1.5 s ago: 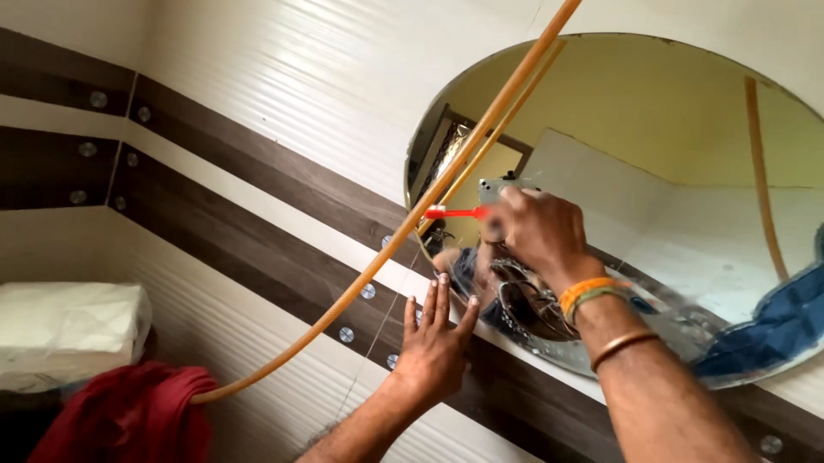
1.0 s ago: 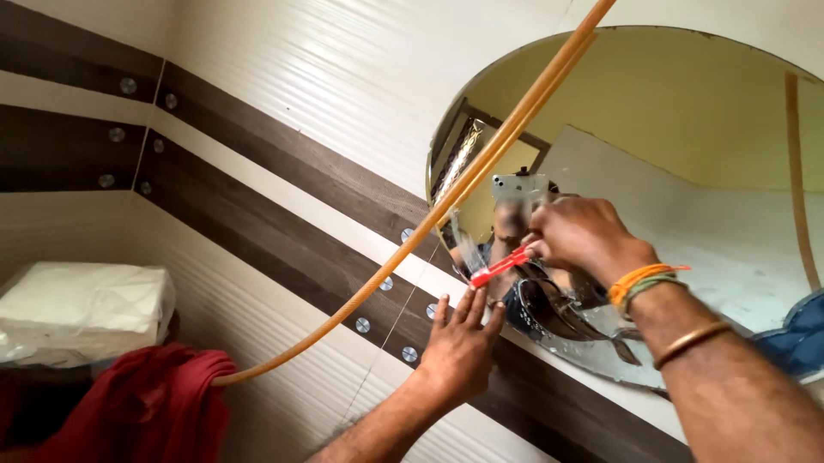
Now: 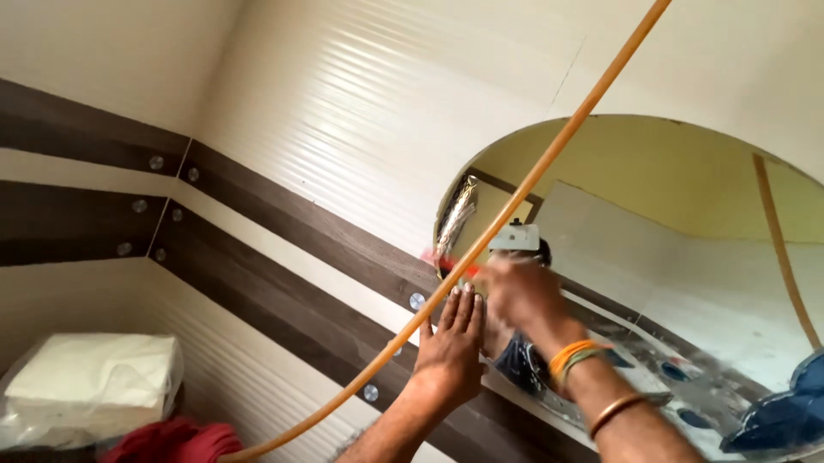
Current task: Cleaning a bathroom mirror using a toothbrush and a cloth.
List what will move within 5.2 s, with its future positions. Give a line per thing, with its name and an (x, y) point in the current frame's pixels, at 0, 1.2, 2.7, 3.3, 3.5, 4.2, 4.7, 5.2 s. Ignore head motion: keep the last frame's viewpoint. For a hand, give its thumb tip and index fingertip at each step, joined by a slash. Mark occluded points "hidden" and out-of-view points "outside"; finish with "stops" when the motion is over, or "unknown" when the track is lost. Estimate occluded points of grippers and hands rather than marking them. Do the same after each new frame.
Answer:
red toothbrush: (474, 270) (595, 345) (632, 429) (589, 379) (644, 442) (664, 459) outside outside
left hand: (483, 370)/(475, 297) (509, 364)/(508, 304) (538, 410)/(558, 337) (532, 426)/(543, 344) (531, 426)/(546, 346) (535, 438)/(544, 355) (538, 438)/(562, 361) (539, 438)/(560, 360)
right hand: (492, 261)/(498, 269) (599, 365)/(598, 372) (641, 452)/outside (590, 400)/(590, 427) (635, 458)/outside outside outside outside

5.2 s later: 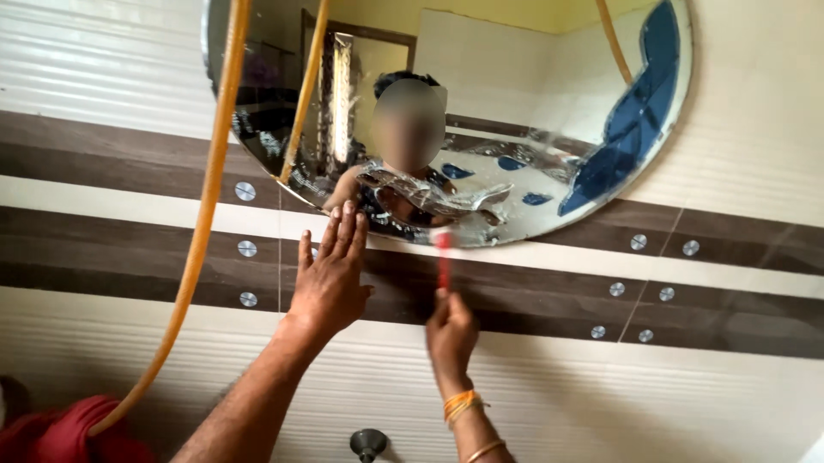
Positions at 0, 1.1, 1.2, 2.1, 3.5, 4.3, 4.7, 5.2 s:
red toothbrush: (443, 279) (297, 264) (288, 272) (232, 264) (335, 253) (327, 240) (370, 234) (391, 242)
left hand: (370, 291)/(359, 215) (279, 301)/(243, 223) (263, 310)/(225, 229) (223, 308)/(183, 233) (256, 295)/(239, 210) (278, 296)/(271, 212) (291, 298)/(277, 215) (303, 304)/(301, 225)
right hand: (439, 292)/(440, 308) (318, 279)/(319, 287) (297, 281)/(307, 297) (262, 273)/(261, 272) (337, 275)/(348, 293) (338, 263)/(343, 280) (369, 257)/(372, 278) (391, 264)/(387, 292)

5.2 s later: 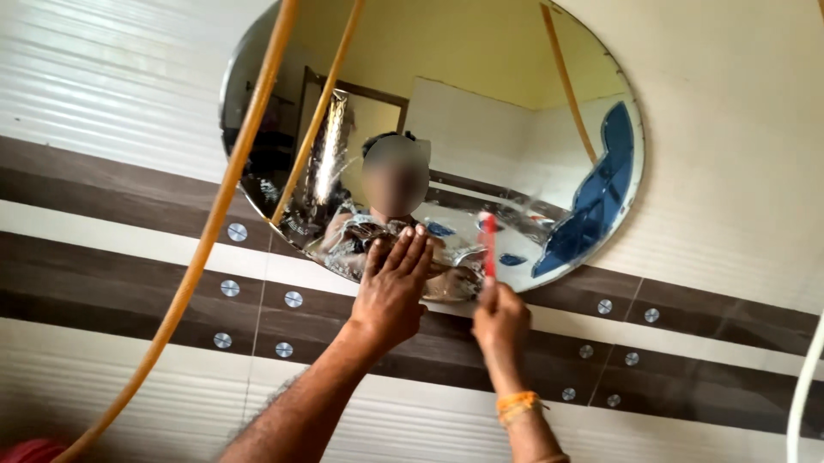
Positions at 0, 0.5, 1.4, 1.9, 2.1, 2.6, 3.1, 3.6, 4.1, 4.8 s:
red toothbrush: (489, 261) (521, 304) (494, 280) (490, 306) (493, 313) (499, 292) (454, 264) (420, 254) (449, 289) (439, 283)
left hand: (418, 307)/(426, 241) (421, 308)/(425, 240) (411, 318)/(436, 258) (410, 318)/(429, 253) (403, 316)/(421, 250) (411, 308)/(408, 239) (400, 298)/(409, 233) (392, 295)/(393, 230) (407, 305)/(405, 238) (410, 303)/(407, 238)
right hand: (490, 279)/(483, 304) (511, 318)/(500, 339) (497, 307)/(492, 321) (486, 322)/(486, 342) (494, 330)/(486, 354) (505, 306)/(508, 330) (462, 280)/(468, 306) (428, 270)/(432, 287) (462, 308)/(460, 317) (447, 301)/(447, 317)

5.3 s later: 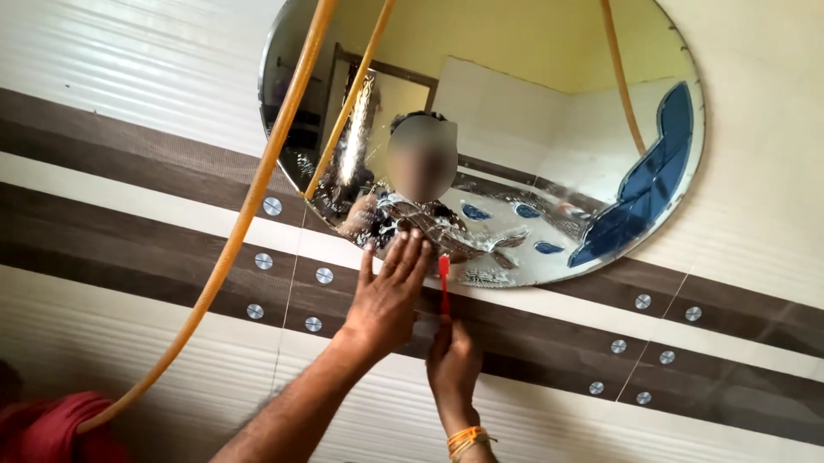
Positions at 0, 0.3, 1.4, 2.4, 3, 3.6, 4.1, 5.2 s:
red toothbrush: (445, 301) (440, 308) (507, 294) (496, 253) (464, 226) (510, 185) (595, 218) (472, 194)
left hand: (401, 302)/(423, 241) (419, 313)/(438, 248) (402, 320)/(418, 249) (454, 303)/(475, 240) (403, 288)/(422, 214) (413, 278)/(424, 194) (470, 266)/(477, 181) (450, 228)/(431, 133)
right hand: (448, 316)/(444, 325) (461, 324)/(452, 336) (495, 309)/(487, 325) (500, 269)/(498, 290) (478, 240)/(470, 261) (496, 208)/(483, 229) (579, 241)/(577, 248) (505, 216)/(498, 215)

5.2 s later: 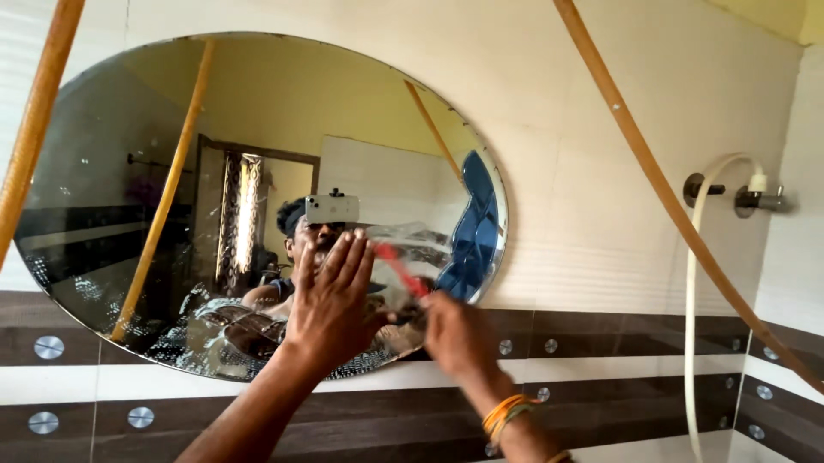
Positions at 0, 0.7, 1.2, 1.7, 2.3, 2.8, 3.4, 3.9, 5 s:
red toothbrush: (412, 283) (369, 252) (394, 274) (364, 277) (367, 362) outside outside outside outside
left hand: (393, 316)/(367, 240) (367, 272)/(370, 281) (394, 294)/(403, 289) (358, 302)/(358, 295) (361, 382)/(364, 379) outside outside outside outside
right hand: (442, 297)/(438, 297) (461, 261)/(493, 231) (460, 274)/(487, 231) (421, 255)/(460, 218) (384, 340)/(374, 311) outside outside outside outside

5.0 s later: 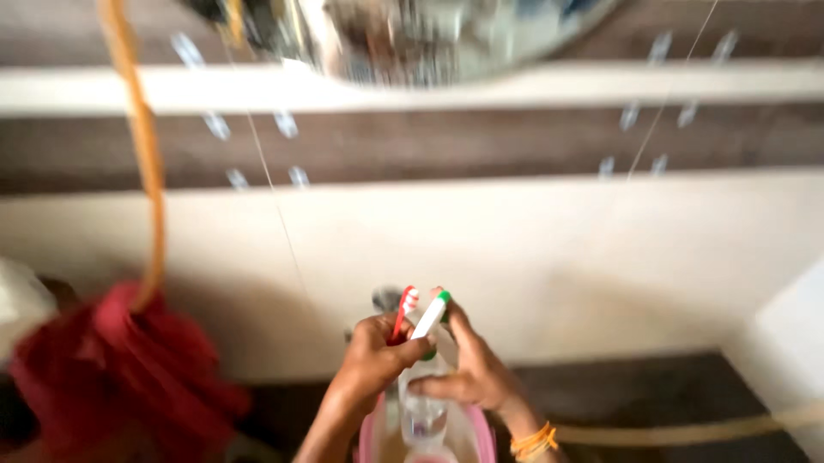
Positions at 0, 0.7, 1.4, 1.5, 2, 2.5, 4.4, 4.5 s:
red toothbrush: (397, 331) (141, 231) (212, 415) (202, 419) (280, 304) (372, 265) (339, 396) (335, 354)
clear spray bottle with green and white nozzle: (424, 383) outside outside hidden outside outside (373, 380) (375, 393)
left hand: (428, 343)/(417, 345) (308, 332)/(288, 325) outside/(374, 457) outside/(398, 430) (373, 346)/(351, 378) (464, 312)/(418, 338) (374, 364)/(360, 341) (370, 350)/(359, 333)
right hand: (419, 383)/(438, 293) (180, 347)/(275, 255) (651, 145)/(377, 115) (648, 138)/(351, 113) (561, 153)/(362, 119) (636, 63)/(438, 31) outside (433, 12)/outside

